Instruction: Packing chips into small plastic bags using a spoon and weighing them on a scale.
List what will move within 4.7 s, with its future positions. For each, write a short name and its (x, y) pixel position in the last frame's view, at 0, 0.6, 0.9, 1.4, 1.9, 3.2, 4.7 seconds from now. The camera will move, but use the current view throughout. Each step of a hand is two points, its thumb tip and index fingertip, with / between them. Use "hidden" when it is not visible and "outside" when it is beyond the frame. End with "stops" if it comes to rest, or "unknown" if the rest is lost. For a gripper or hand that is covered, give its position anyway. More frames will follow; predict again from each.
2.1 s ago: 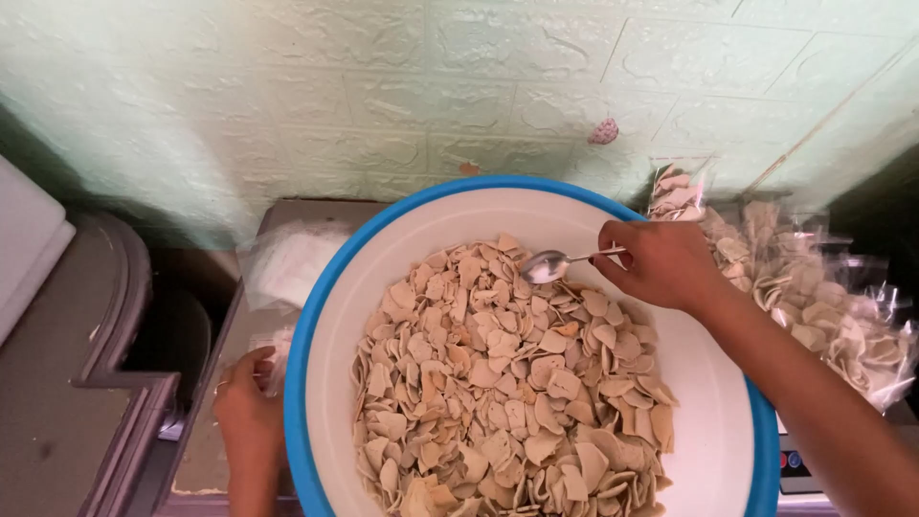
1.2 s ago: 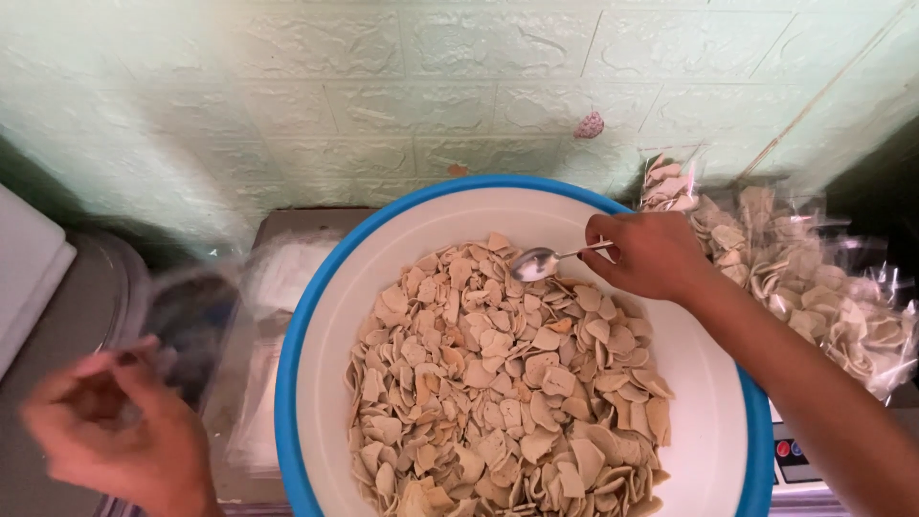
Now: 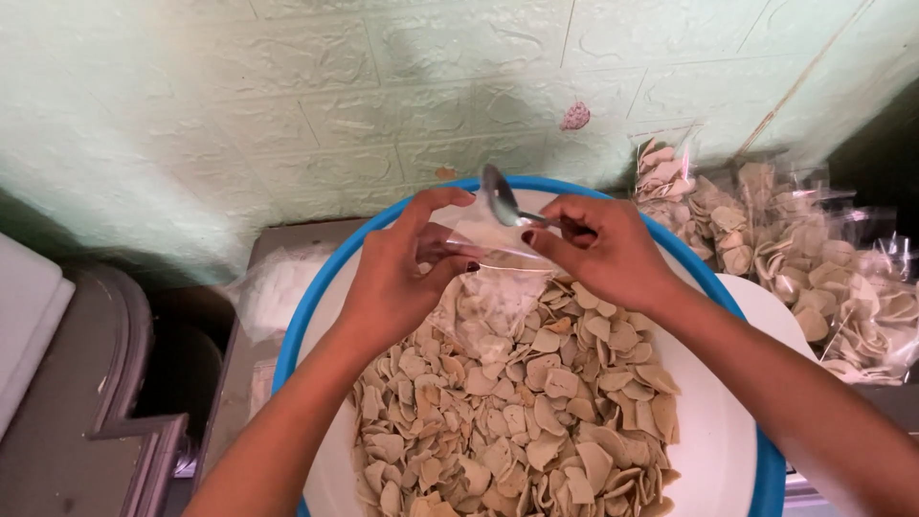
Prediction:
metal spoon: (518, 214) (517, 219) (514, 237) (523, 230) (496, 248) (486, 356) (569, 163)
small clear plastic bag: (495, 280) (489, 284) (498, 271) (487, 254) (493, 282) (481, 324) (487, 274)
left hand: (473, 261)/(469, 201) (464, 258)/(456, 198) (472, 289)/(472, 220) (473, 288)/(446, 238) (481, 303)/(470, 243) (489, 360)/(503, 296) (476, 322)/(500, 251)
right hand: (535, 240)/(537, 237) (534, 233)/(536, 243) (525, 246)/(533, 253) (531, 238)/(537, 252) (537, 275)/(513, 283) (498, 291)/(486, 304) (577, 187)/(578, 180)

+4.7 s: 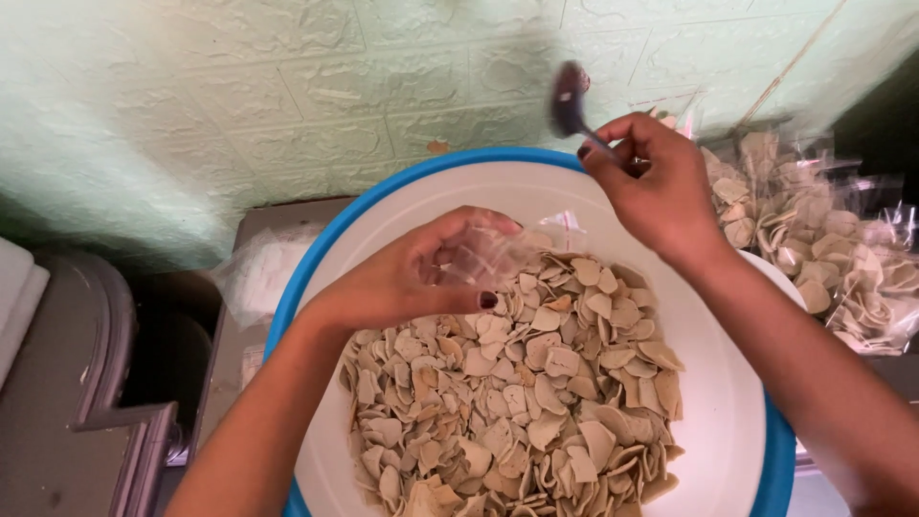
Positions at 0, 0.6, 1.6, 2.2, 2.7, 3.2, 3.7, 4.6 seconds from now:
metal spoon: (584, 131) (559, 226) (534, 263) (544, 272) (552, 231) (523, 236) (536, 147) (555, 153)
small clear plastic bag: (503, 251) (501, 243) (488, 234) (455, 226) (454, 238) (492, 262) (472, 209) (514, 218)
left hand: (493, 304)/(515, 226) (490, 300)/(501, 224) (457, 242)/(463, 201) (421, 203)/(424, 194) (423, 212)/(431, 203) (471, 236)/(482, 219) (427, 180)/(430, 178) (467, 211)/(468, 203)
right hand: (593, 157)/(594, 149) (597, 229)/(603, 232) (556, 254)/(557, 256) (570, 240)/(582, 253) (584, 208)/(599, 225) (552, 239)/(550, 230) (560, 190)/(573, 178) (576, 177)/(577, 190)

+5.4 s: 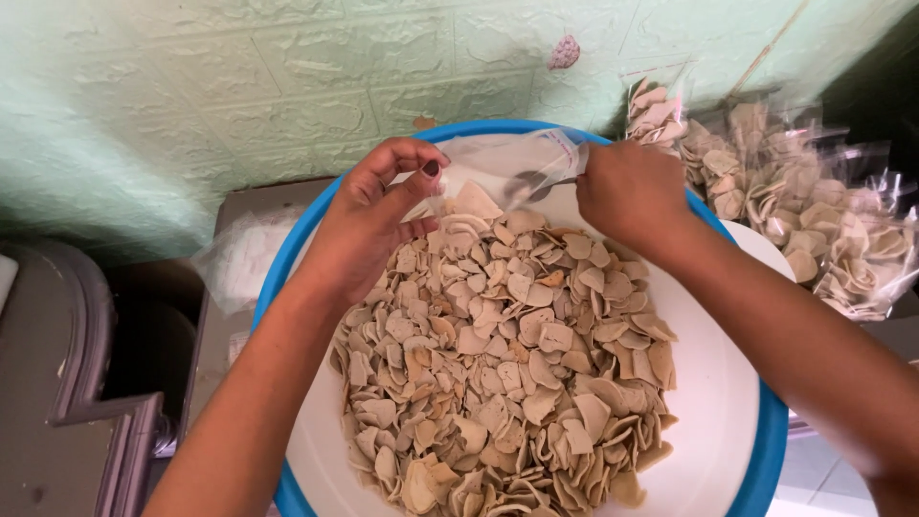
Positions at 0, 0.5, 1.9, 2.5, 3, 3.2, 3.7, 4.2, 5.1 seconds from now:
metal spoon: (547, 184) (528, 193) (531, 241) (540, 225) (556, 180) (548, 194) (507, 132) (541, 87) (503, 277)
small clear plastic bag: (495, 180) (491, 177) (463, 185) (441, 177) (445, 220) (450, 221) (470, 176) (383, 108) (460, 152)
left hand: (436, 170)/(438, 159) (433, 169)/(434, 159) (412, 166)/(416, 159) (415, 171)/(404, 158) (422, 193)/(421, 186) (431, 197)/(430, 188) (439, 203)/(419, 150) (334, 131)/(337, 115) (410, 159)/(429, 167)
right hand: (576, 173)/(598, 181) (550, 182)/(562, 194) (547, 220)/(570, 228) (557, 190)/(602, 217) (583, 151)/(618, 178) (565, 169)/(600, 191) (569, 138)/(559, 136) (585, 114)/(591, 116) (526, 265)/(537, 255)

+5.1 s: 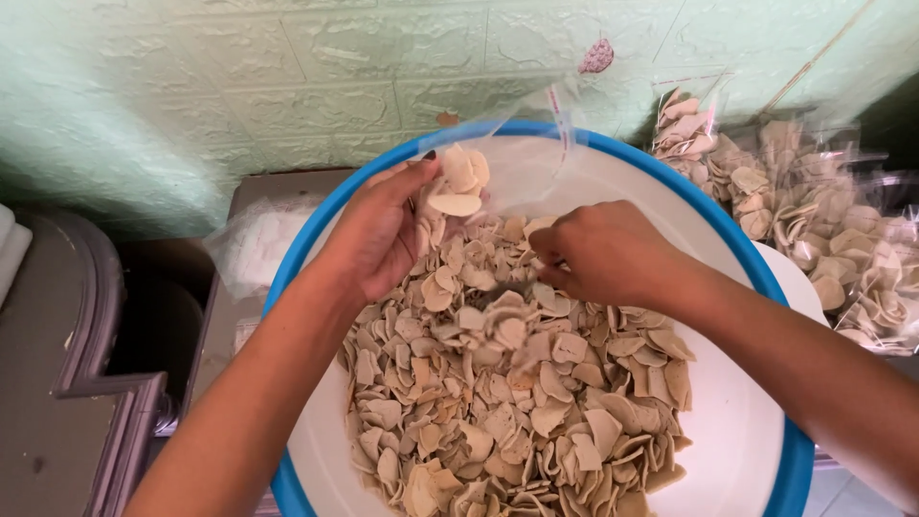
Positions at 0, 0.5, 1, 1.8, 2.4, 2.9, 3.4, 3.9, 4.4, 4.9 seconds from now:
metal spoon: (520, 286) (530, 327) (554, 264) (563, 192) (608, 62) (540, 178) (512, 245) (500, 268) (478, 280) (505, 307)
small clear plastic bag: (488, 155) (491, 175) (464, 178) (489, 208) (428, 119) (370, 118) (414, 146) (441, 140) stops
left hand: (437, 159)/(455, 168) (441, 159)/(451, 170) (411, 147)/(420, 161) (437, 178)/(447, 180) (368, 144)/(376, 138) (366, 135)/(349, 90) (361, 133)/(400, 113) (402, 140)/(398, 130) (411, 157)/(428, 145) (404, 142)/(425, 134)
right hand: (545, 275)/(557, 266) (536, 315)/(555, 303) (572, 236)/(606, 237) (593, 186)/(607, 187) (666, 95)/(671, 100) (588, 175)/(587, 176) (540, 237)/(554, 239) (536, 256)/(548, 262) (510, 271)/(524, 274) (522, 293)/(529, 302)

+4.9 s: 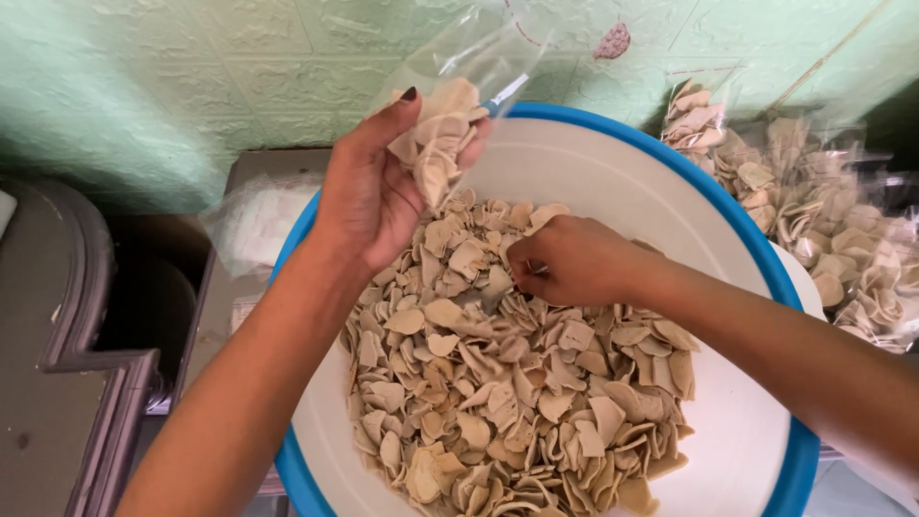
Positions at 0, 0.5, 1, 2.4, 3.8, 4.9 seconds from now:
metal spoon: (508, 290) (522, 309) (520, 285) (570, 107) (585, 111) (651, 168)
small clear plastic bag: (459, 108) (469, 111) (465, 133) (506, 161) (545, 133) (531, 144)
left hand: (420, 109)/(438, 104) (432, 116)/(455, 105) (417, 115)/(457, 110) (461, 141)/(467, 143) (521, 213)/(499, 122) (522, 229)/(520, 164)
right hand: (526, 276)/(533, 286) (528, 303)/(530, 308) (532, 247)/(573, 263) (639, 105)/(636, 111) (557, 192)/(610, 203) (614, 166)/(606, 130)

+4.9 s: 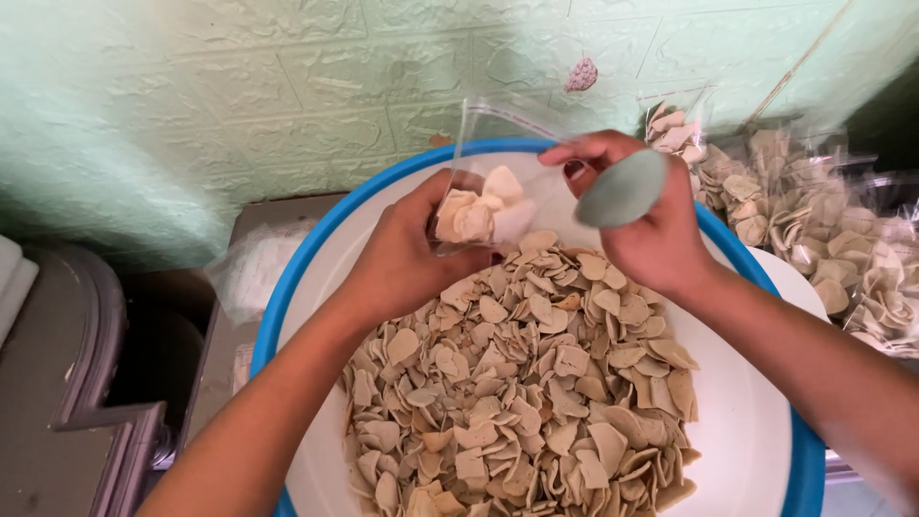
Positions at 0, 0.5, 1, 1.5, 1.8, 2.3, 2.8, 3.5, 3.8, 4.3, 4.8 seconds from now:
metal spoon: (610, 192) (592, 142) (584, 182) (631, 61) (512, 258) (516, 356) (512, 346) (516, 388) (518, 364) (557, 219) (543, 117)
small clear plastic bag: (495, 180) (510, 180) (502, 182) (458, 166) (455, 169) (458, 177) (464, 187) (473, 193) (476, 197) (470, 232) (471, 203)
left hand: (496, 260)/(489, 198) (493, 256)/(505, 183) (496, 251)/(505, 194) (479, 236)/(459, 168) (483, 235)/(461, 172) (479, 242)/(463, 187) (482, 245)/(463, 193) (483, 255)/(468, 201) (483, 265)/(467, 204) (452, 302)/(459, 243) (476, 279)/(476, 209)
right hand: (577, 193)/(563, 161) (548, 214)/(552, 141) (541, 203)/(543, 156) (627, 111)/(620, 127) (551, 235)/(548, 244) (525, 334)/(531, 351) (539, 317)/(540, 325) (534, 365)/(539, 374) (537, 324)/(564, 337) (601, 176)/(647, 219) (590, 147)/(612, 149)

